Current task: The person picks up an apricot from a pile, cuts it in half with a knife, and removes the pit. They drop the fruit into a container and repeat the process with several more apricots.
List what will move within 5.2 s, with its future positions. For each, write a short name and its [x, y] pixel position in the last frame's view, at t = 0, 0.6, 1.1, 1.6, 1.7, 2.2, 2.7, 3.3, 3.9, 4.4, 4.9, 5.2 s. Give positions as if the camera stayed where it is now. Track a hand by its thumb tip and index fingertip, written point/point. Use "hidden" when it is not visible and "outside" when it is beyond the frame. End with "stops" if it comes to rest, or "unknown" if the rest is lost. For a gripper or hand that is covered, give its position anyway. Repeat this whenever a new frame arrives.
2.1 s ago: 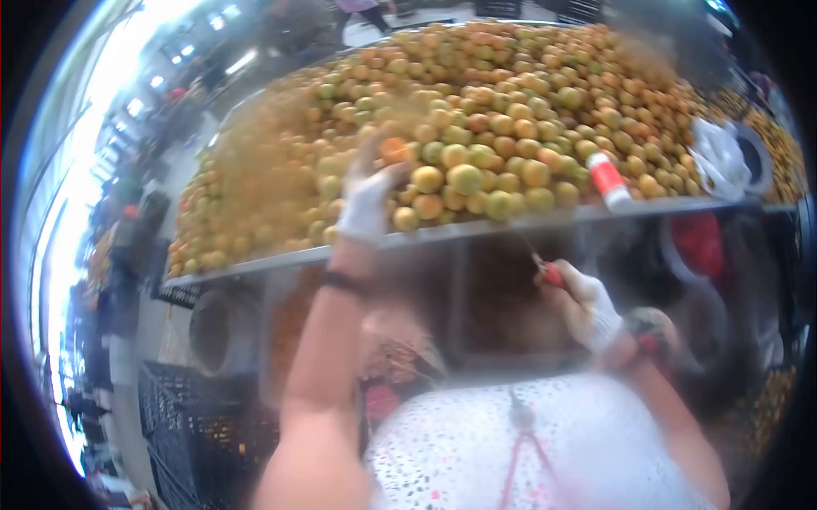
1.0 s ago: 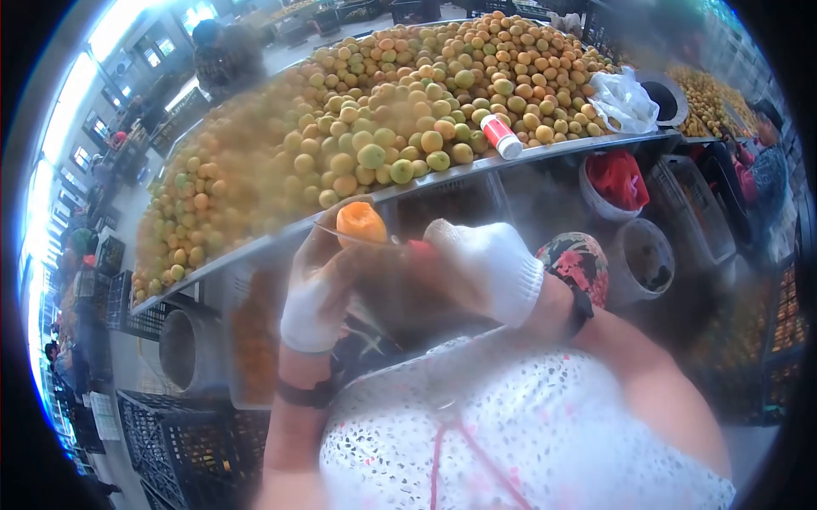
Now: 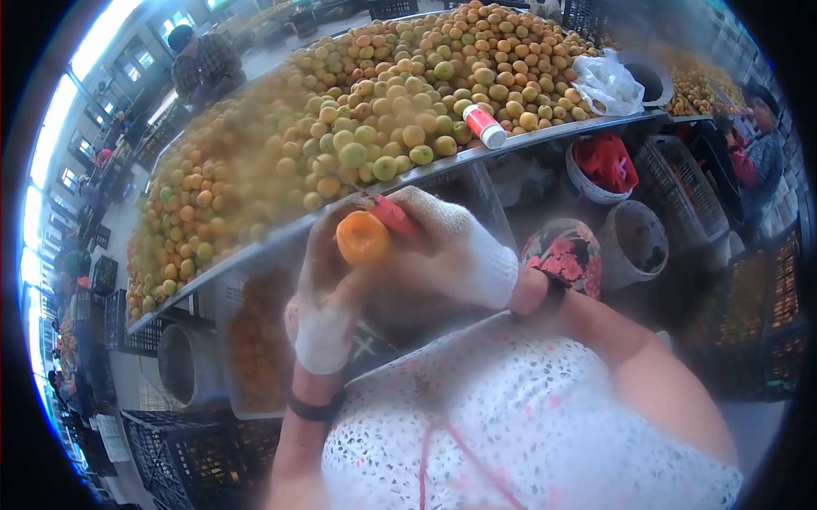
red-handled knife: [380, 208] [402, 260] [441, 211] [408, 247] [408, 247] [406, 245] [422, 240] [411, 224] [422, 171] [418, 179] [420, 182] [411, 200]
orange apricot: [363, 238] [369, 246] [381, 243] [358, 221] [358, 221] [369, 218] [308, 228] hidden hidden hidden hidden hidden
yellow-orange apricot: hidden hidden hidden hidden hidden hidden hidden hidden hidden hidden [266, 202] [346, 205]
left hand: [370, 264]/[350, 213] [358, 270]/[364, 233] [380, 263]/[382, 228] [354, 233]/[357, 212] [355, 233]/[358, 212] [340, 218]/[374, 212] [295, 238]/[314, 223] [175, 308]/[189, 305] [217, 192]/[216, 192] [229, 200]/[226, 195] [262, 214]/[255, 183] [350, 227]/[345, 177]
right hand: [389, 259]/[382, 211] [436, 276]/[448, 257] [457, 234]/[457, 230] [424, 265]/[431, 267] [423, 267]/[428, 268] [416, 262]/[426, 260] [433, 269]/[430, 256] [415, 254]/[417, 248] [418, 188]/[420, 188] [417, 193]/[423, 188] [432, 185]/[427, 185] [419, 221]/[424, 220]

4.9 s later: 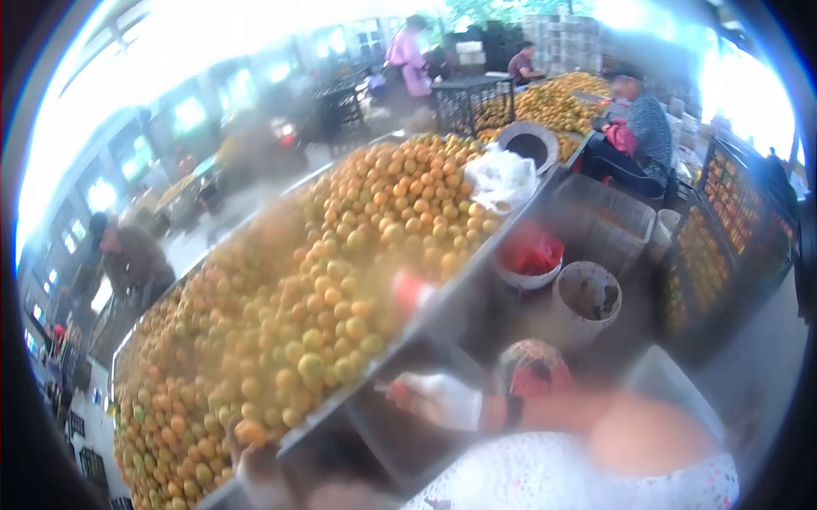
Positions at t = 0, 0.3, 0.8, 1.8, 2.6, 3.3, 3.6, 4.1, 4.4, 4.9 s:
red-handled knife: [387, 389] [394, 425] [408, 442] [404, 440] [491, 437] [507, 418] [445, 443] [414, 423] [412, 418] [409, 411]
yellow-orange apricot: [250, 433] [341, 448] [386, 455] [367, 424] [410, 418] [480, 420] [409, 434] [388, 397] [426, 395] [409, 412]
left hand: [253, 447]/[232, 417] [356, 467]/[327, 421] [403, 475]/[374, 429] [367, 427]/[357, 397] [379, 432]/[408, 420] [493, 447]/[458, 392] [414, 461]/[387, 415] [363, 414]/[410, 393] [419, 418]/[424, 390] [393, 421]/[420, 403]
right hand: [399, 389]/[393, 388] [410, 440]/[411, 432] [428, 458]/[427, 445] [420, 445]/[430, 469] [511, 451]/[500, 442] [533, 445]/[525, 431] [465, 458]/[471, 442] [423, 436]/[428, 421] [433, 434]/[443, 418] [426, 436]/[424, 409]

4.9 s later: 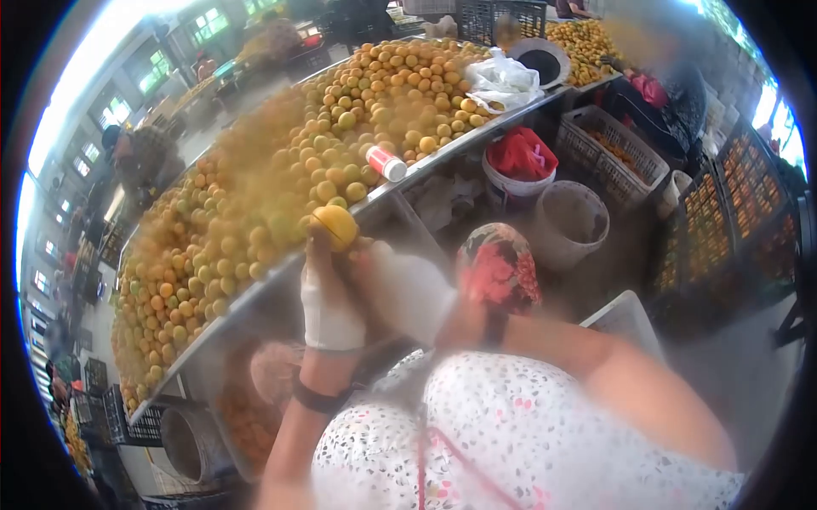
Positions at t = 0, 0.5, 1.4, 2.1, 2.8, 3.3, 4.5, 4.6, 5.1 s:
red-handled knife: [347, 247] [339, 226] [330, 205] [291, 223] [298, 236] [296, 246] [244, 301] [222, 328] [246, 302]
yellow-orange apricot: [332, 228] [301, 241] [321, 247] [306, 267] [291, 287] [303, 294] hidden hidden [264, 318]
left hand: [310, 227]/[348, 227] [275, 253]/[312, 237] [322, 249]/[325, 218] [291, 254]/[324, 243] [257, 279]/[298, 272] [327, 306]/[316, 289] [245, 322]/[248, 303] [235, 339]/[236, 319] [265, 313]/[271, 295]
right hand: [359, 276]/[363, 250] [344, 260]/[363, 249] [315, 225]/[321, 222] [298, 237]/[303, 232] [297, 271]/[293, 250] [297, 279]/[302, 277] [265, 291]/[256, 300] [246, 323]/[236, 330] [267, 325]/[267, 307]

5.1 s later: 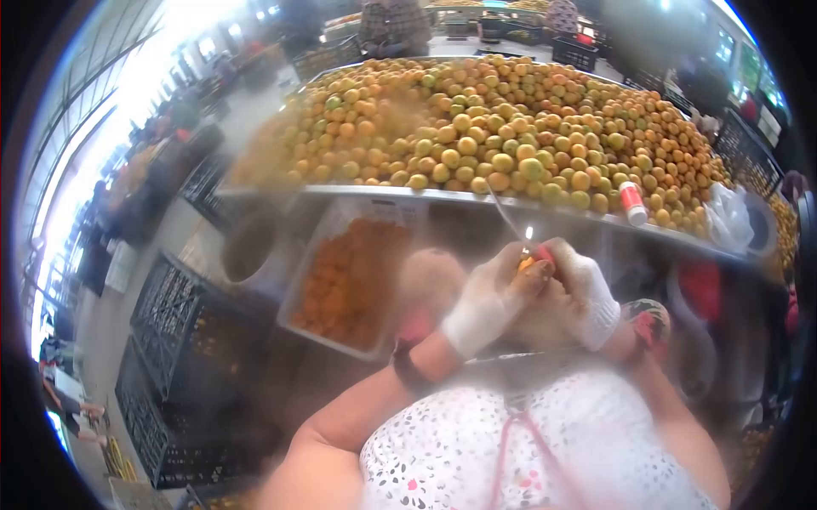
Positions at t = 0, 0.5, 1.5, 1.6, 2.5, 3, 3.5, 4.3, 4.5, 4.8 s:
red-handled knife: [527, 240] [554, 207] [524, 234] [519, 237] [535, 199] [545, 199] [548, 215] [559, 197] [539, 219] [543, 227]
yellow-orange apricot: [529, 266] [527, 239] hidden hidden hidden hidden hidden hidden hidden hidden
orange apricot: hidden hidden hidden hidden [486, 180] [520, 219] [531, 206] [513, 201] [515, 194] [529, 196]
left hand: [541, 266]/[543, 252] [536, 231]/[540, 219] [372, 125]/[355, 121] [382, 134]/[368, 130] [469, 162]/[488, 167] [500, 184]/[517, 190] [518, 176]/[533, 191] [510, 195]/[520, 192] [503, 185]/[522, 181] [516, 186]/[539, 184]
right hand: [533, 276]/[540, 261] [557, 237]/[554, 226] [531, 249]/[532, 238] [529, 251]/[529, 240] [543, 215]/[545, 212] [551, 223]/[556, 225] [547, 235]/[560, 233] [561, 213]/[548, 235] [543, 243]/[541, 243] [545, 246]/[550, 244]

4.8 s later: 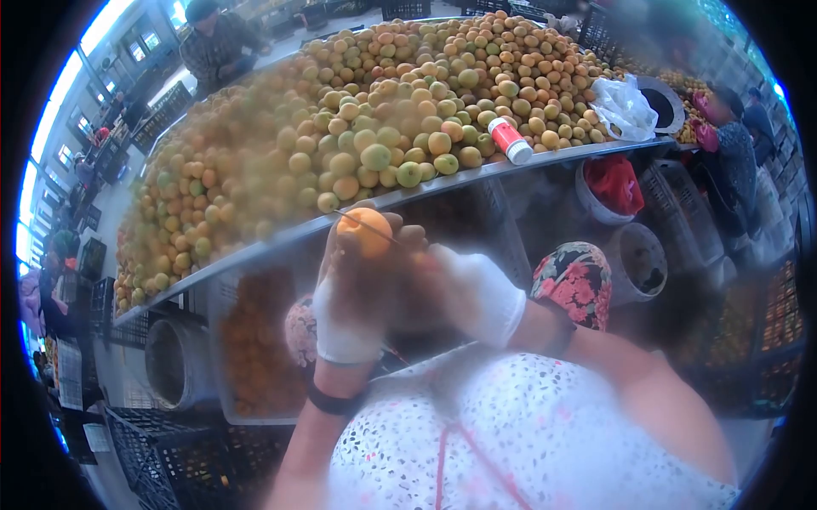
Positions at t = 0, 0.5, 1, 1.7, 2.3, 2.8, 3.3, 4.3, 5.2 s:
red-handled knife: [406, 251] [417, 248] hidden hidden hidden [346, 203] [316, 291] [403, 228] [340, 275]
orange apricot: [364, 235] [352, 235] [292, 274] [264, 313] [345, 279] hidden hidden [372, 310] [378, 337]
left hand: [338, 236]/[373, 207] [325, 233]/[367, 222] [283, 283]/[298, 240] [260, 317]/[288, 291] [329, 321]/[305, 273] [224, 438]/[256, 434] [274, 346]/[332, 337] [313, 301]/[376, 306] [345, 297]/[359, 279]
right hand: [416, 276]/[423, 266] [427, 256]/[417, 256] [393, 241]/[379, 233] [380, 303]/[366, 282] [382, 251]/[358, 222] [377, 246]/[356, 224] [330, 315]/[327, 318] [378, 309]/[374, 275] [382, 295]/[358, 259]

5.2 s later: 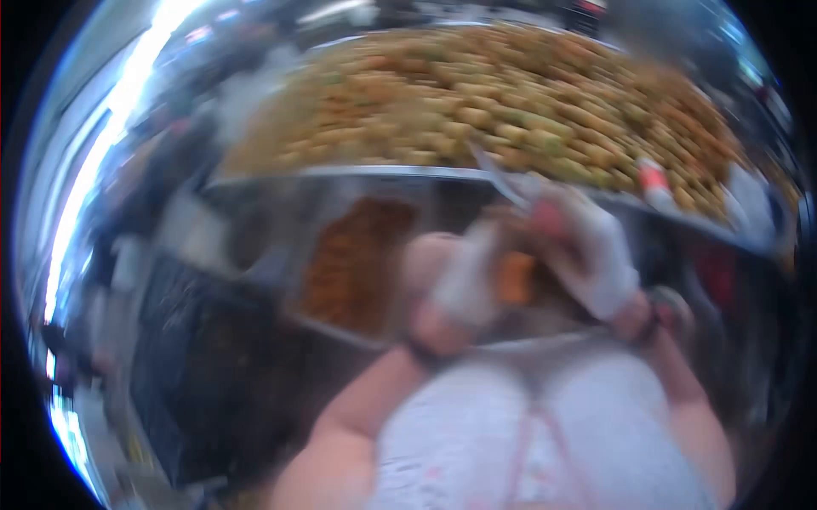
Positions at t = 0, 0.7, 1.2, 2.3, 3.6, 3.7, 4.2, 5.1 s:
red-handled knife: [523, 201] hidden hidden [511, 226] [563, 200] [547, 210] [534, 211] [525, 211]
orange apricot: [516, 274] [460, 196] [527, 223] [504, 249] hidden hidden hidden hidden
left hand: [509, 225]/[519, 219] [471, 197]/[461, 180] [507, 246]/[503, 241] [513, 258]/[525, 249] [362, 118]/[357, 114] [371, 98]/[367, 94] [382, 90]/[378, 84] [351, 220]/[352, 194]
right hand: [549, 233]/[544, 195] [528, 240]/[488, 250] [551, 223]/[540, 198] [507, 292]/[517, 245] [563, 219]/[565, 208] [552, 222]/[553, 212] [543, 222]/[542, 213] [534, 213]/[527, 217]

